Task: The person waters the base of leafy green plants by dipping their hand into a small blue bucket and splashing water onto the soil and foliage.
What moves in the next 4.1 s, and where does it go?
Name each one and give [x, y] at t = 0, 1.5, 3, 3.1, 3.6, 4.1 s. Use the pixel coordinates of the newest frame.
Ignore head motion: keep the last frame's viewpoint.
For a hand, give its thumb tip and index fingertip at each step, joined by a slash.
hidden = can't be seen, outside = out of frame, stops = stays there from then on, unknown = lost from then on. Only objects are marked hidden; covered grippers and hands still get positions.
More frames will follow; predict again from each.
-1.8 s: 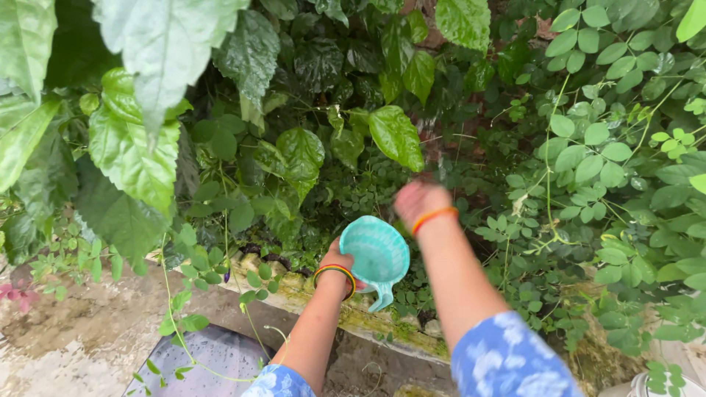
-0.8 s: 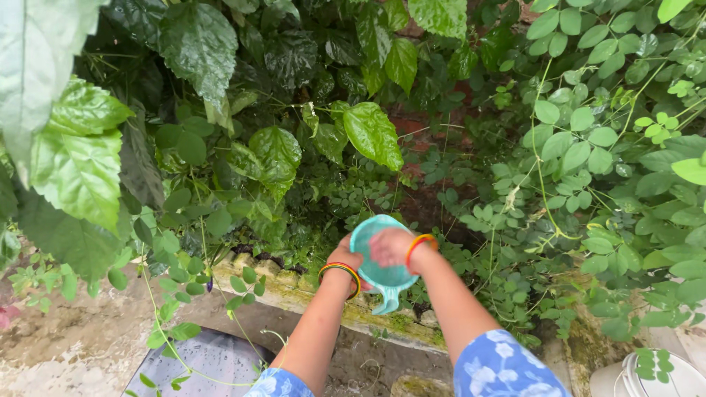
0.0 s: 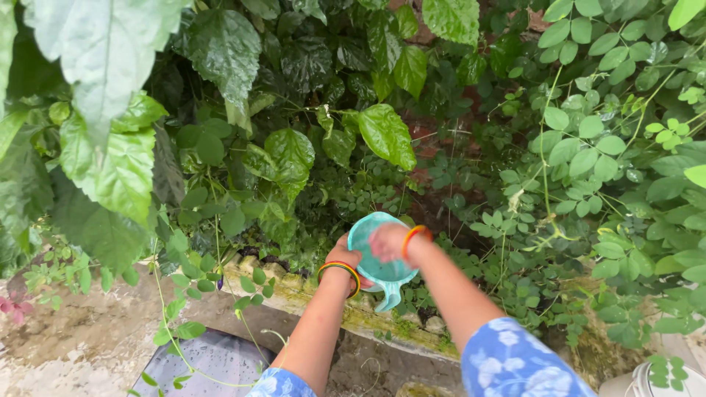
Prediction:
right hand: [376, 244]/[373, 248] [445, 117]/[435, 123] [375, 264]/[371, 268] [373, 243]/[369, 248] [381, 264]/[379, 263] [412, 135]/[400, 132]

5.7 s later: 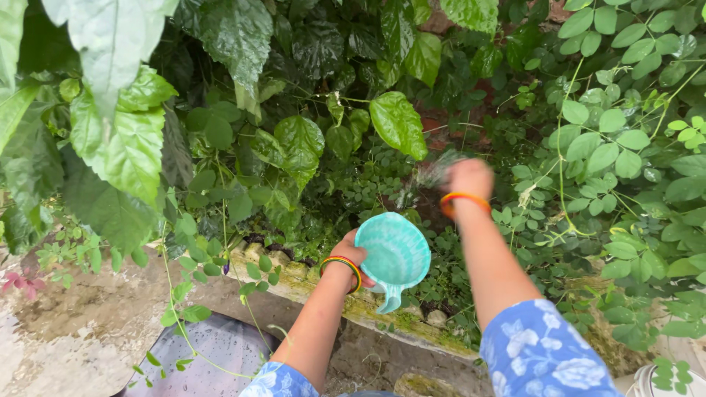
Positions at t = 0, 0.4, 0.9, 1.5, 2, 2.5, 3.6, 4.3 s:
left hand: [363, 256]/[364, 230] [377, 254]/[379, 230] [354, 256]/[352, 229] [362, 249]/[362, 228] [367, 249]/[369, 223] [365, 255]/[368, 229] [369, 248]/[372, 223] [367, 249]/[370, 224]
right hand: [456, 172]/[451, 179] [376, 262]/[378, 266] [428, 95]/[416, 97] [375, 243]/[382, 247] [386, 243]/[381, 245] [415, 153]/[411, 161] [394, 238]/[391, 245] [401, 211]/[397, 210]

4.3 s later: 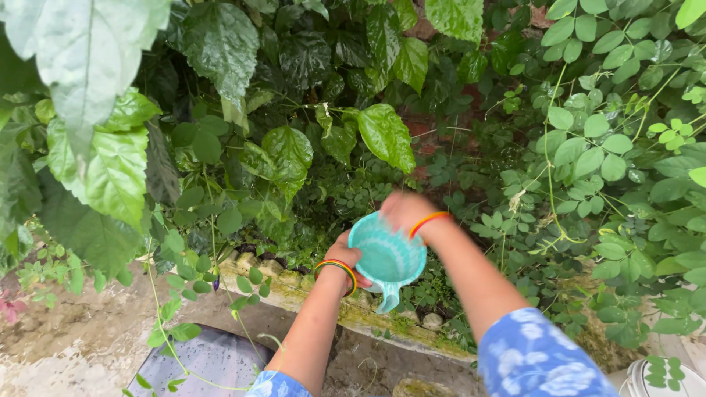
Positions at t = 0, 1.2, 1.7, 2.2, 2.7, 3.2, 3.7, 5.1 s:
small turquoise plastic mug with handle: [387, 251] [385, 245] [388, 245] [385, 240] [390, 246] [387, 252] [356, 235] [362, 239]
left hand: [358, 256]/[360, 231] [354, 253]/[355, 227] [356, 255]/[358, 226] [355, 250]/[356, 225] [358, 253]/[361, 226] [356, 255]/[359, 232] [331, 244]/[324, 219] [335, 250]/[330, 223]
right hand: [390, 217]/[386, 216] [449, 125]/[444, 124] [368, 269]/[368, 268] [387, 217]/[384, 220] [466, 141]/[459, 144] [372, 278]/[371, 280] [349, 229]/[344, 231] [373, 129]/[372, 124]

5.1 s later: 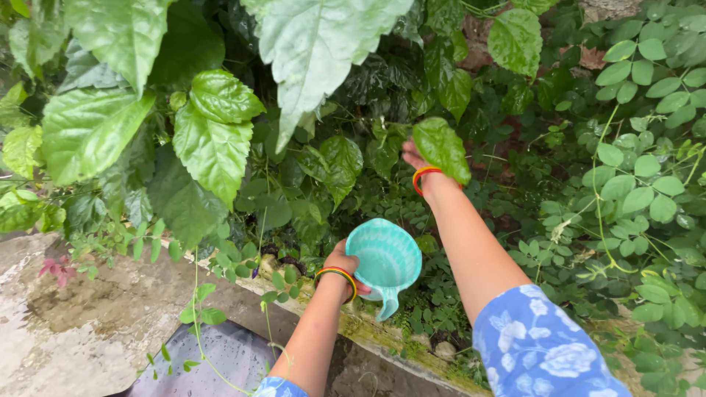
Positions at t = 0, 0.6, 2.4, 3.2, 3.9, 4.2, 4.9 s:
small turquoise plastic mug with handle: [383, 258] [388, 256] [367, 261] [360, 254] [363, 249] [367, 246] [372, 251]
left hand: [355, 265]/[352, 238] [359, 264]/[359, 239] [338, 272]/[333, 243] [328, 265]/[322, 237] [332, 260]/[328, 231] [334, 256]/[331, 227] [343, 260]/[340, 231]
right hand: [407, 151]/[406, 146] [373, 271]/[372, 274] [361, 167]/[356, 168] [358, 135]/[365, 143] [349, 229]/[351, 233] [381, 174]/[378, 180] [449, 125]/[436, 122]

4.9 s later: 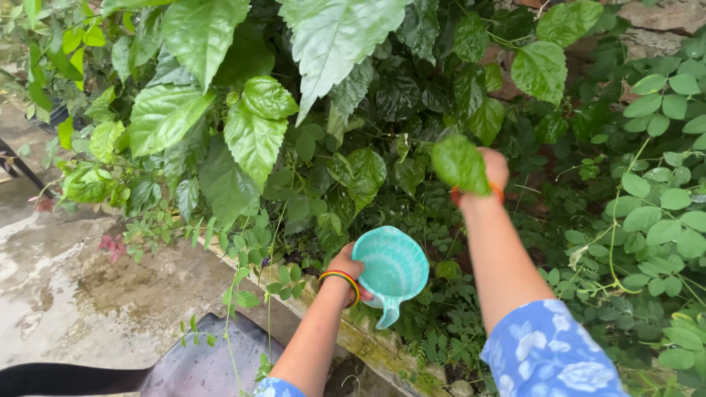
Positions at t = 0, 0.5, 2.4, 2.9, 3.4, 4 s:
small turquoise plastic mug with handle: [389, 266] [413, 269] [444, 269] [452, 254] [444, 233] [463, 262]
left hand: [360, 270]/[361, 243] [379, 269]/[385, 242] [415, 254]/[424, 235] [423, 238]/[433, 217] [410, 222]/[421, 202] [434, 233]/[445, 212]
right hand: [476, 150]/[463, 147] [385, 289]/[387, 294] [445, 257]/[453, 258] [428, 263]/[428, 266] [549, 107]/[538, 108] [428, 260]/[423, 241]

